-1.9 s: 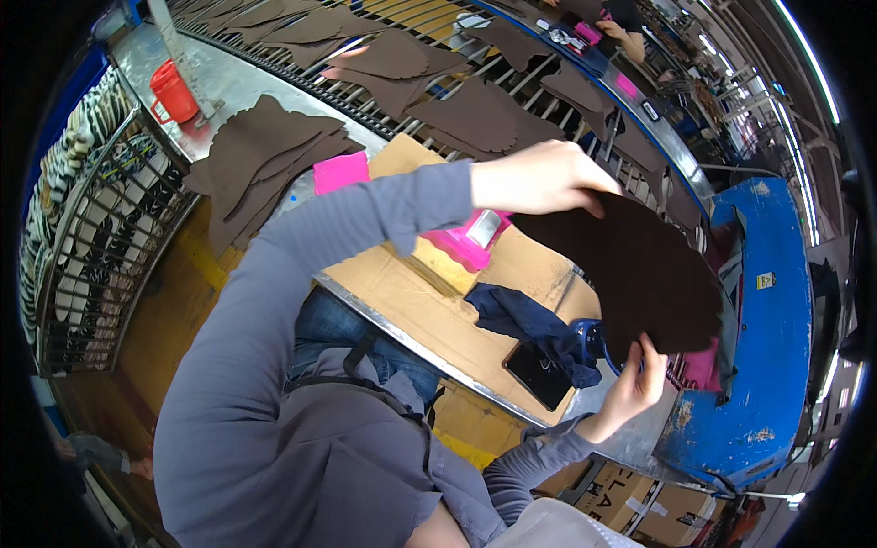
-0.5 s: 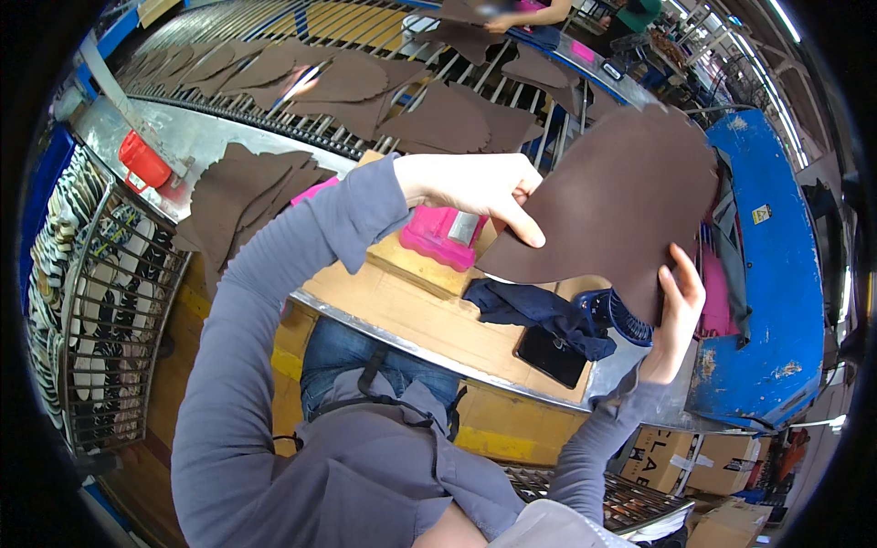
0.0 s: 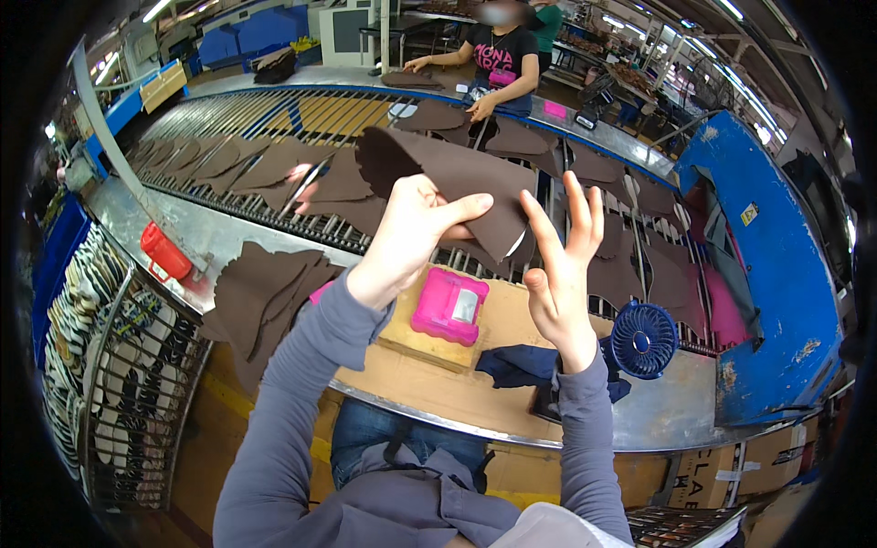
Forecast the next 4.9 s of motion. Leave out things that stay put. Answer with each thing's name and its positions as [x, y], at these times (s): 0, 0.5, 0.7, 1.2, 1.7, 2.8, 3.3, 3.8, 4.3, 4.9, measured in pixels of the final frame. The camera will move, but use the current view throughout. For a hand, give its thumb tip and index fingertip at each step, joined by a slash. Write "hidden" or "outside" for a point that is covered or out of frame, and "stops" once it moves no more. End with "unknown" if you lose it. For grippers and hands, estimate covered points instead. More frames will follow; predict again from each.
brown scalloped leather piece: [459, 185] [430, 179] [423, 182] [390, 194] [314, 201] [500, 186] [618, 212] [592, 257] [602, 263] [602, 263]
brown scalloped leather piece: [459, 211] [459, 211] [459, 211] [459, 211] [459, 211] [459, 211] [459, 211] [459, 211] [467, 224] [491, 240]
left hand: [490, 201]/[491, 187] [458, 201]/[461, 190] [452, 208]/[452, 199] [363, 193]/[364, 171] [294, 199]/[293, 186] [388, 169]/[436, 146] [278, 243]/[259, 214] [300, 231]/[291, 218] [458, 221]/[437, 208] [482, 234]/[467, 210]
right hand: [520, 274]/[522, 199] [501, 311]/[493, 228] [487, 328]/[482, 246] [558, 348]/[531, 325] [449, 370]/[469, 351] [570, 181]/[585, 98] [649, 232]/[669, 206] [621, 271]/[645, 256] [719, 257]/[726, 241] [649, 405]/[666, 359]

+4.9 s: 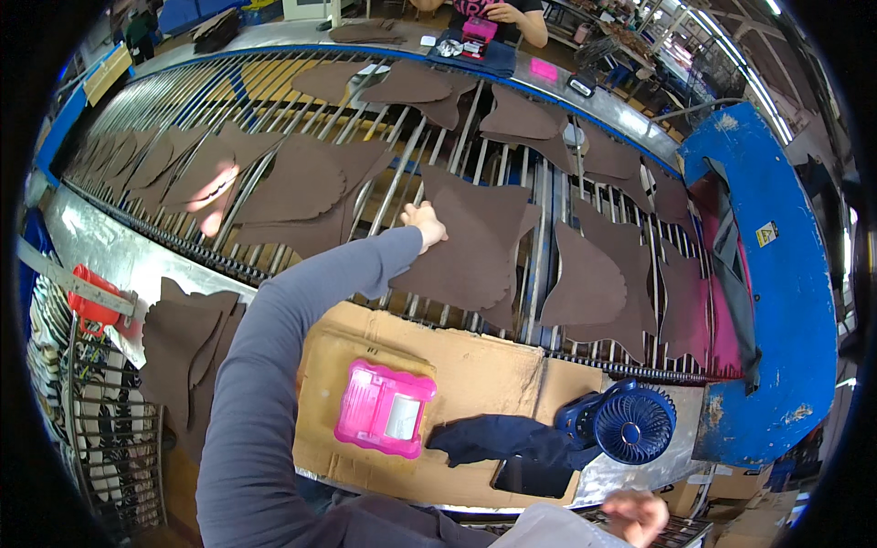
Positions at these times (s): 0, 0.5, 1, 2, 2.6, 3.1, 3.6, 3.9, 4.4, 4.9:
brown scalloped leather piece: [459, 247] [461, 249] [247, 185] [200, 321] [316, 323] [323, 326] [352, 360] [420, 382] [521, 412] [569, 345]
left hand: [446, 240]/[429, 205] [457, 231]/[453, 216] [219, 211]/[213, 199] [183, 361]/[182, 347] [188, 350]/[192, 310] [211, 338]/[204, 329] [242, 345]/[248, 334] [314, 368]/[323, 359] [440, 408]/[455, 393] [509, 315]/[524, 288]
right hand: [620, 531]/[654, 483] [508, 433]/[518, 409] [473, 460]/[486, 429] [456, 453]/[461, 449] [459, 452]/[478, 437] [420, 400]/[398, 392] [451, 414]/[428, 403] [487, 421]/[476, 412] [563, 456]/[561, 452] [665, 454]/[682, 443]

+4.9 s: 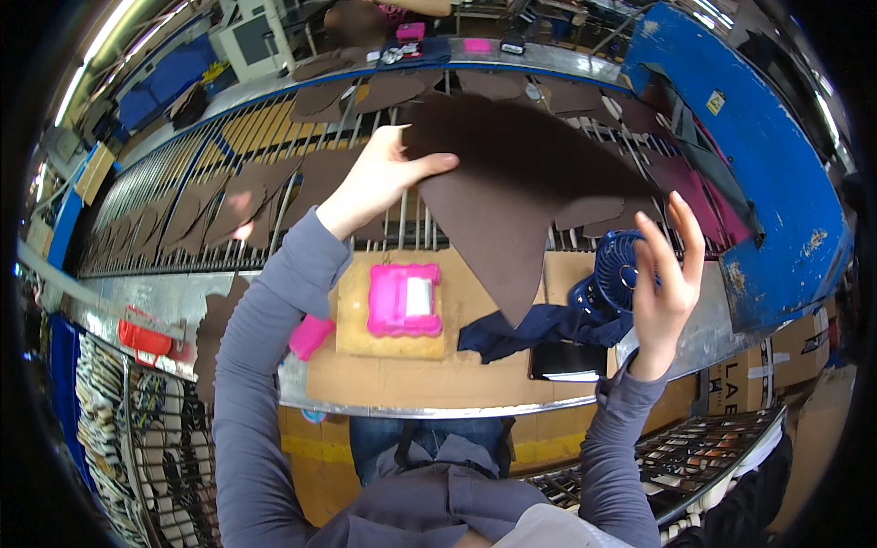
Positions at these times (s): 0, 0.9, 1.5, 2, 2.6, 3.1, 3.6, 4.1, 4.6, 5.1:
brown scalloped leather piece: [222, 329] [229, 335] [233, 339] [238, 338] [209, 362] [228, 384] [332, 241] [323, 248] [409, 261] [525, 293]
left hand: [452, 164]/[459, 150] [433, 180]/[440, 183] [277, 360]/[245, 345] [274, 373]/[250, 354] [200, 364]/[208, 372] [232, 355]/[170, 306] [299, 281]/[295, 270] [274, 275]/[270, 261] [332, 278]/[333, 258] [442, 282]/[462, 265]
right hand: [645, 251]/[642, 220] [608, 352]/[607, 337] [552, 354]/[543, 345] [485, 403]/[467, 392] [331, 432]/[309, 359] [388, 390]/[336, 361] [444, 273]/[439, 252] [422, 281]/[422, 269] [479, 292]/[480, 281] [550, 320]/[554, 315]

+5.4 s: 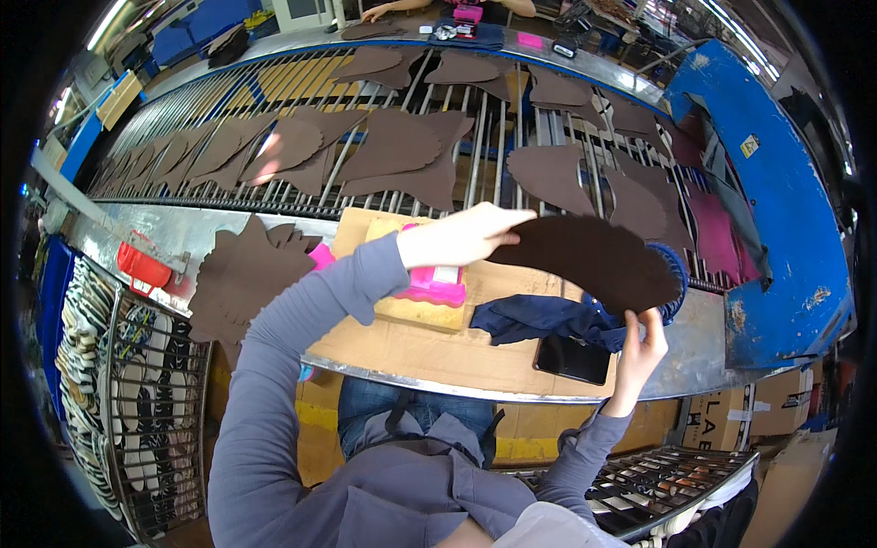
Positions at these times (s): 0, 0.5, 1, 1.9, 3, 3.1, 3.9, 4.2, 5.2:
brown scalloped leather piece: [596, 258] [540, 162] [557, 192] stops
brown pointed leather piece: [249, 274] [249, 274] [252, 274] [256, 274] [367, 218] [365, 220] [503, 273] [550, 284] [582, 70]
left hand: [511, 237]/[536, 215] [495, 169]/[503, 160] [482, 164]/[491, 152] [259, 307]/[238, 313] [286, 236]/[292, 218] [287, 239]/[292, 221] [417, 243]/[440, 232] [481, 253]/[502, 244] [279, 153]/[275, 130]
right hand: [632, 314]/[642, 302] [592, 201]/[588, 192] [582, 207]/[589, 196] [541, 329]/[539, 313] [443, 248]/[415, 228] [442, 250]/[413, 230] [531, 302]/[525, 287] [585, 322]/[577, 305] [628, 95]/[631, 84]

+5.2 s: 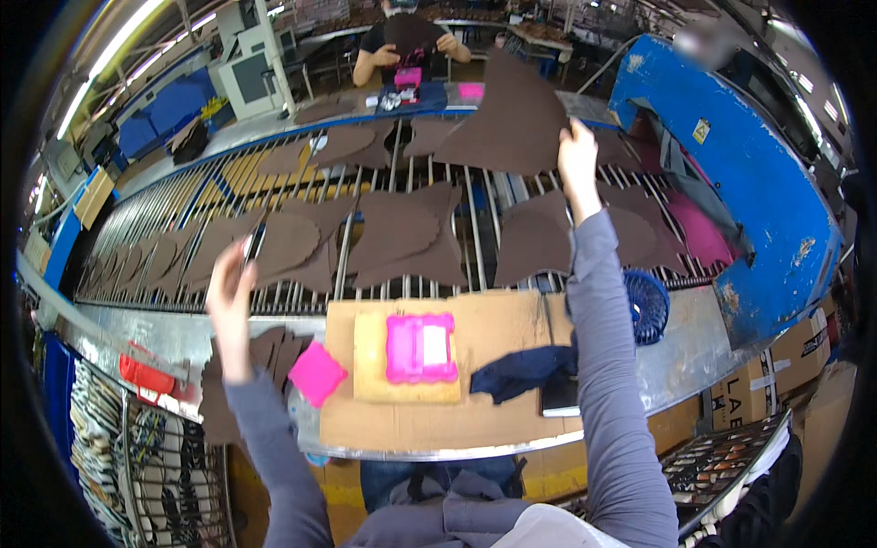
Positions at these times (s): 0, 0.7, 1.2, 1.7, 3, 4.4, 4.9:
brown pointed leather piece: [510, 121] [509, 197] [539, 194] stops
brown scalloped leather piece: [395, 230] [395, 230] [394, 235] [387, 235] [236, 365] [324, 309] [355, 309]
brown pointed leather piece: hidden [419, 267] [419, 267] [408, 271] hidden [238, 417] [238, 417]
left hand: [249, 272]/[239, 250] [255, 429]/[227, 415] [252, 367]/[242, 357] [270, 360]/[263, 352] [222, 380]/[210, 385] [270, 338]/[262, 325] [294, 335]/[287, 321]
right hand: [560, 130]/[560, 117] [536, 210]/[552, 206] [448, 222]/[457, 221] [427, 230]/[427, 221] [336, 338]/[315, 313] [413, 332]/[390, 318] [440, 335]/[421, 322]

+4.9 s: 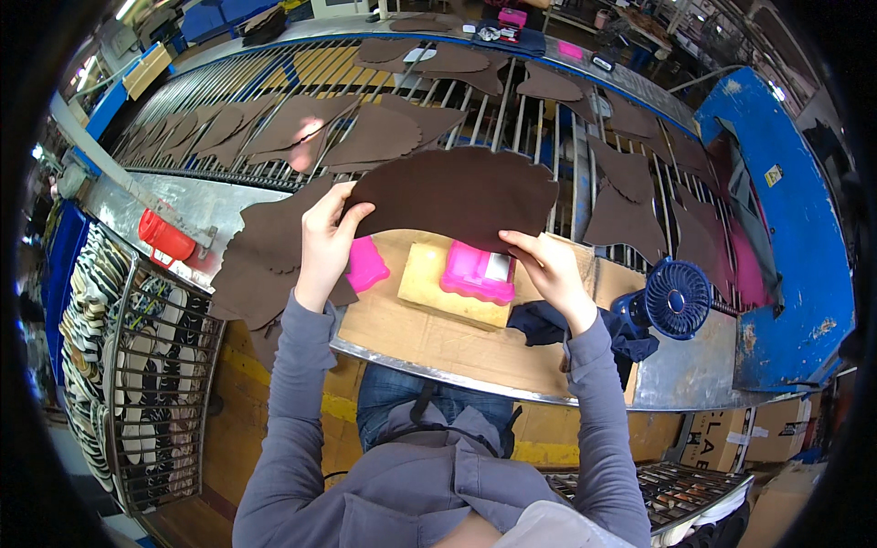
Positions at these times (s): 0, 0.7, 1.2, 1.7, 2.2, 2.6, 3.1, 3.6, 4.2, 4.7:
brown scalloped leather piece: [455, 195] [566, 269] [635, 298] [609, 152] [607, 197] [616, 196] stops
left hand: [368, 208]/[365, 191] [495, 240]/[504, 226] [569, 266]/[578, 253] [366, 163]/[359, 135] [277, 262]/[272, 250] [365, 248]/[366, 237] [450, 286]/[445, 271] [451, 285]/[447, 271] [452, 285]/[447, 270] [372, 259]/[344, 244]
right hand: [514, 256]/[502, 235] [569, 304]/[572, 296] [651, 340]/[652, 334] [627, 200]/[641, 179] [608, 217]/[622, 212] [568, 230]/[566, 213] [522, 257]/[515, 241] [521, 257]/[515, 242] [522, 257]/[516, 243] [561, 264]/[565, 234]

